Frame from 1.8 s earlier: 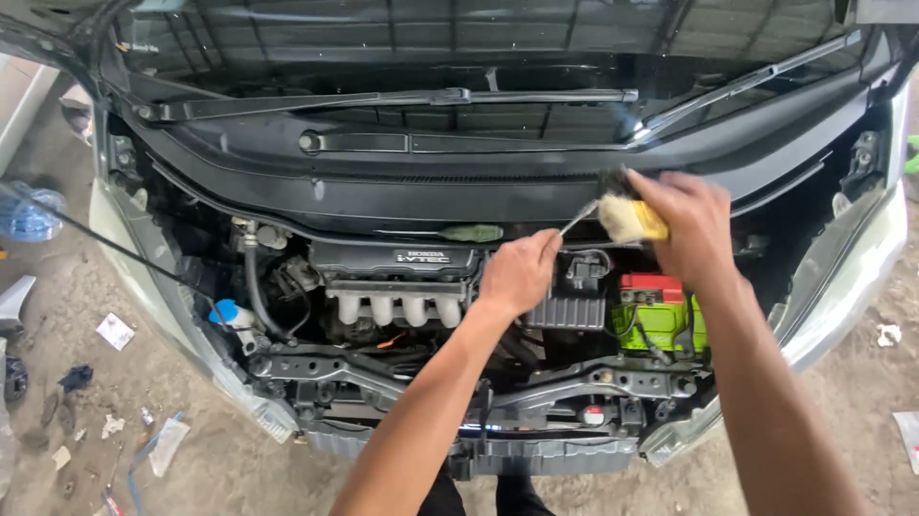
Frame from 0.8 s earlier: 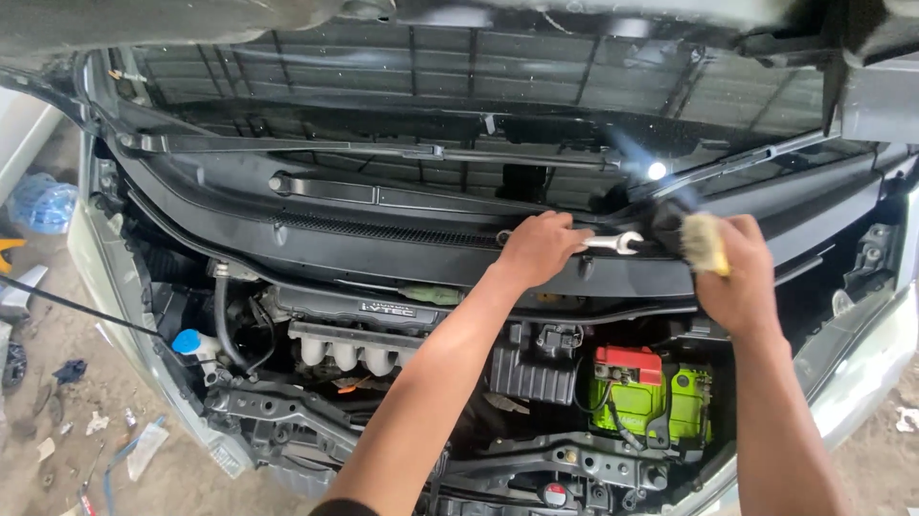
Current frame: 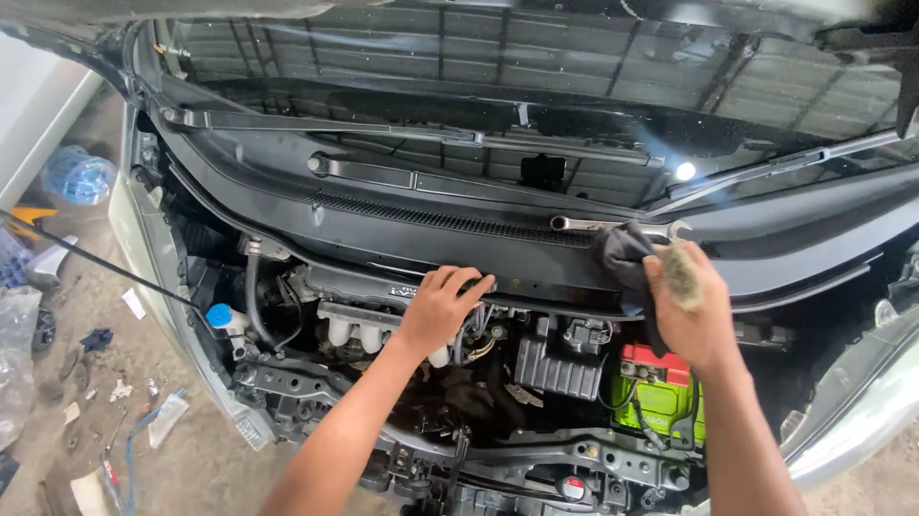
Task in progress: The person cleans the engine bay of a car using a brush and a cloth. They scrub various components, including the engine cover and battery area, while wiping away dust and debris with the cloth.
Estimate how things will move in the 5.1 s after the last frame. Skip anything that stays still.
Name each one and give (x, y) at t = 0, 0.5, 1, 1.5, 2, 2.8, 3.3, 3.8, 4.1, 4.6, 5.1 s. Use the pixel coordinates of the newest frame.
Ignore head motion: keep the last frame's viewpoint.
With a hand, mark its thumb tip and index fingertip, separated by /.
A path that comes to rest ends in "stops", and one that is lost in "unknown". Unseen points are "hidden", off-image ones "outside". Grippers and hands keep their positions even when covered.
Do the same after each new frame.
yellow paintbrush with red tip: (682, 280) (582, 293) (745, 291) (760, 270) (761, 256) (569, 293) (504, 256) (495, 247) (447, 264) (378, 268) (373, 247)
dark blue and black cloth: (626, 265) (618, 298) (672, 302) (670, 283) (673, 276) (403, 219) (408, 221) (410, 219) (404, 219) (307, 241) (326, 216)
green-handled screwdriver: (445, 281) (477, 283) (627, 269) (644, 235) stops
left hand: (480, 293)/(489, 282) (515, 294)/(517, 275) (688, 276)/(708, 247) (593, 229)/(599, 232) (639, 256)/(637, 233) (396, 265)/(409, 217) (404, 267)/(407, 224) (400, 265)/(409, 219) (384, 263)/(396, 225) (287, 273)/(295, 246) (308, 258)/(315, 219)
right hand: (643, 263)/(639, 259) (587, 301)/(573, 276) (696, 256)/(693, 249) (709, 238)/(716, 245) (744, 222)/(707, 233) (566, 331)/(576, 297) (511, 262)/(541, 234) (491, 228)/(493, 242) (435, 260)/(434, 263) (368, 288)/(365, 272) (366, 260)/(368, 249)

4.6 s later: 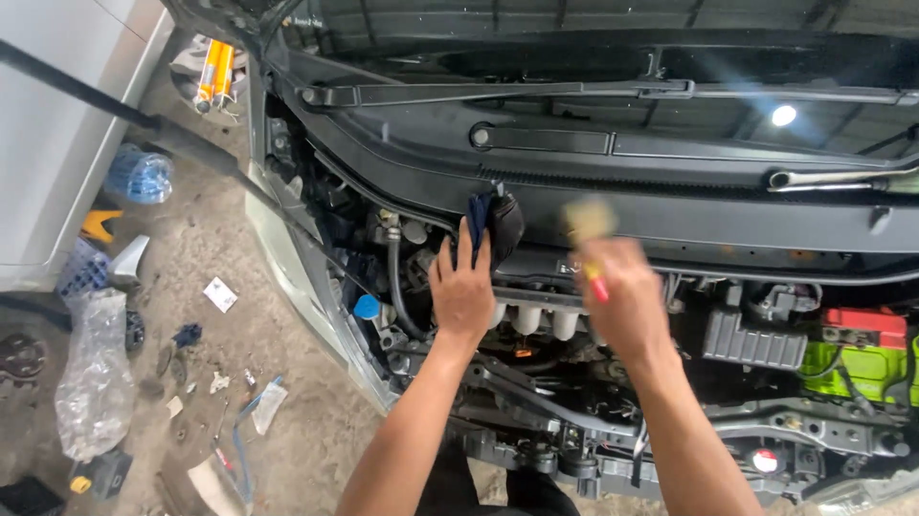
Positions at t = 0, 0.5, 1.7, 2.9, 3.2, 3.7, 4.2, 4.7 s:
yellow paintbrush with red tip: (592, 251) (581, 228) (620, 267) (650, 285) (639, 277) (556, 265) (647, 342) (699, 355)
dark blue and black cloth: (494, 226) (502, 197) (498, 200) (496, 201) (494, 203) (486, 195) (596, 213) (578, 220)
left hand: (472, 263)/(485, 233) (481, 245)/(490, 202) (476, 241)/(488, 202) (472, 246)/(485, 205) (472, 246)/(485, 204) (475, 236)/(472, 199) (651, 268)/(658, 219) (630, 263)/(624, 224)
right hand: (579, 273)/(577, 256) (571, 243)/(575, 231) (626, 257)/(615, 269) (662, 280)/(649, 288) (647, 279)/(633, 286) (565, 256)/(553, 263) (660, 341)/(653, 333) (726, 358)/(705, 350)

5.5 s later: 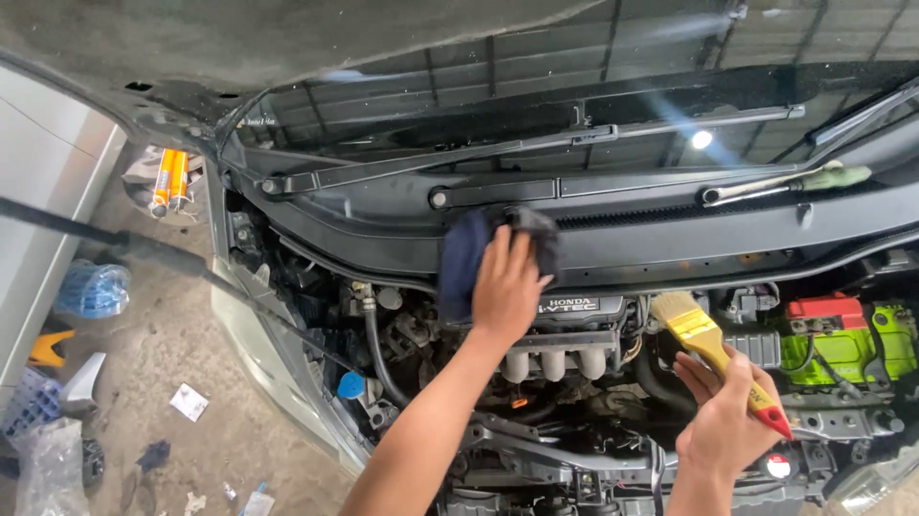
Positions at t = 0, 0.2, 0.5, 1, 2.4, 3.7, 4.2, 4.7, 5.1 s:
yellow paintbrush with red tip: (715, 355) (699, 359) (696, 303) (544, 306) (629, 373) (629, 367) (629, 371) (656, 378) (633, 373)
dark blue and black cloth: (491, 258) (569, 248) (469, 263) (455, 351) (536, 249) (515, 311) (476, 310) (483, 305) (532, 307)
left hand: (550, 279)/(533, 253) (620, 274)/(616, 241) (506, 277)/(507, 265) (454, 363)/(446, 333) (562, 284)/(576, 251) (549, 329)/(550, 304) (505, 310)/(499, 319) (491, 312)/(504, 302) (544, 318)/(557, 307)
right hand: (739, 357)/(725, 353) (715, 355)/(703, 353) (703, 295)/(687, 295) (552, 303)/(546, 307) (647, 376)/(634, 366) (644, 370)/(636, 360) (643, 371)/(636, 362) (673, 382)/(661, 374) (649, 374)/(639, 365)

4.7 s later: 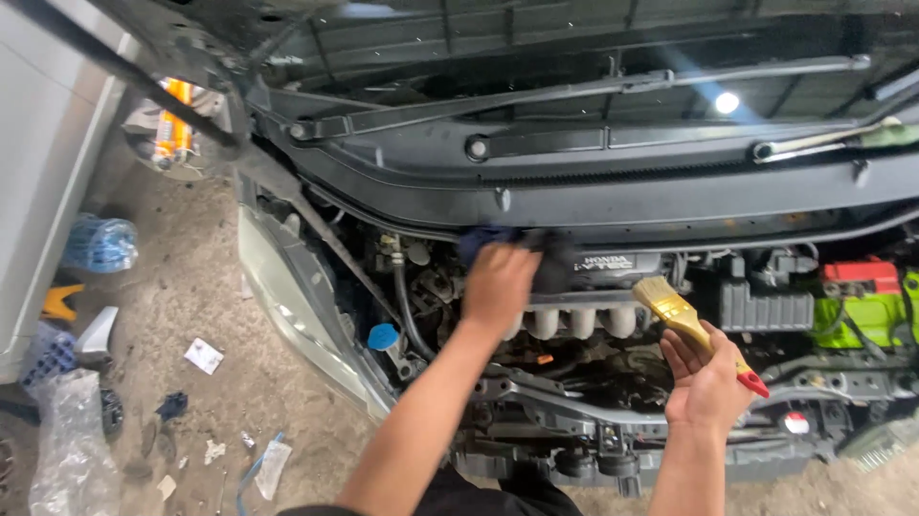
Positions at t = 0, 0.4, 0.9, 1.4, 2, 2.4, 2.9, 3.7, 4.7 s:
yellow paintbrush with red tip: (695, 330) (674, 325) (678, 327) (660, 325) (580, 238) (511, 230) (491, 218) (459, 238) (436, 196)
dark blue and black cloth: (517, 258) (565, 261) (524, 260) (475, 253) (490, 331) (438, 407) (374, 219) (371, 183) (343, 192)
left hand: (525, 264)/(538, 255) (577, 272)/(590, 261) (549, 273)/(556, 266) (499, 264)/(500, 256) (463, 337)/(472, 312) (385, 417)/(409, 406) (379, 232)/(373, 207) (387, 212)/(391, 173) (339, 220)/(356, 183)
right hand: (713, 334)/(700, 327) (692, 325)/(680, 317) (694, 329)/(682, 322) (675, 323)/(665, 319) (564, 241)/(562, 239) (498, 247)/(501, 227) (491, 219)/(491, 212) (447, 242)/(455, 235) (434, 193)/(433, 198)

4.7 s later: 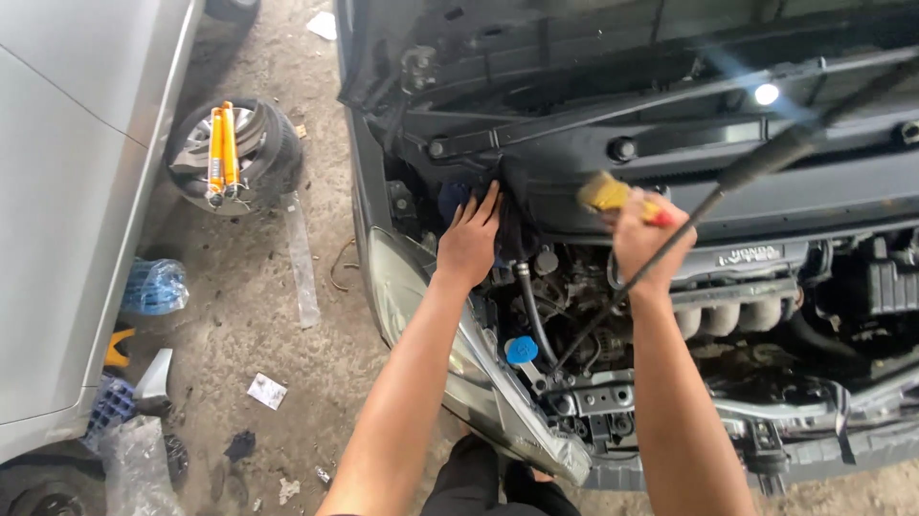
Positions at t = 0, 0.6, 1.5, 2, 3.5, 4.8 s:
yellow paintbrush with red tip: (623, 201) (588, 240) (614, 243) (626, 240) (586, 221) (608, 384)
dark blue and black cloth: (488, 208) (483, 198) (488, 203) (489, 202) (481, 206) (461, 195)
left hand: (484, 236)/(502, 197) (477, 232)/(492, 197) (483, 236)/(498, 201) (486, 236)/(499, 199) (477, 229)/(493, 198) (454, 222)/(484, 186)
right hand: (624, 197)/(616, 203) (592, 243)/(592, 242) (620, 236)/(616, 242) (632, 235)/(628, 240) (583, 226)/(583, 217) (564, 410)/(627, 388)

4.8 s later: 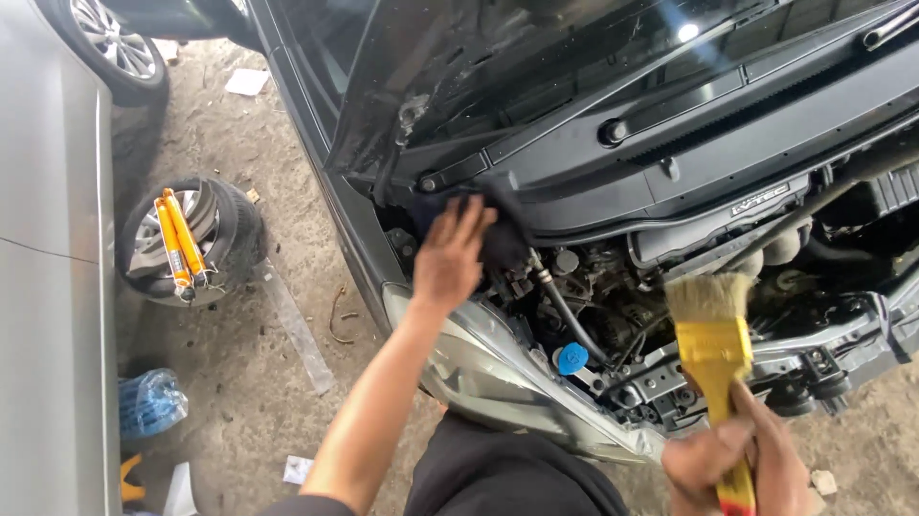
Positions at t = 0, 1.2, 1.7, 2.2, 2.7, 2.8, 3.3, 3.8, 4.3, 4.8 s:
yellow paintbrush with red tip: (721, 387) (483, 223) (589, 279) (581, 284) (572, 269) (569, 265) (559, 255) (416, 203) (406, 248) (418, 270)
dark blue and black cloth: (471, 225) (419, 221) (512, 209) (512, 217) (487, 218) (485, 212) (455, 220) (402, 285) (331, 273) (368, 232)
left hand: (471, 254)/(493, 211) (392, 228)/(398, 193) (544, 254)/(566, 207) (539, 250)/(562, 209) (509, 234)/(535, 202) (517, 248)/(536, 208) (452, 240)/(440, 196) (386, 284)/(397, 277) (320, 268)/(329, 257) (375, 266)/(366, 235)
right hand: (689, 431)/(739, 385) (483, 211)/(495, 221) (605, 279)/(594, 273) (598, 284)/(586, 279) (591, 269)/(579, 266) (585, 266)/(576, 262) (574, 254)/(564, 256) (415, 203)/(414, 193) (401, 249)/(401, 245) (417, 275)/(417, 270)

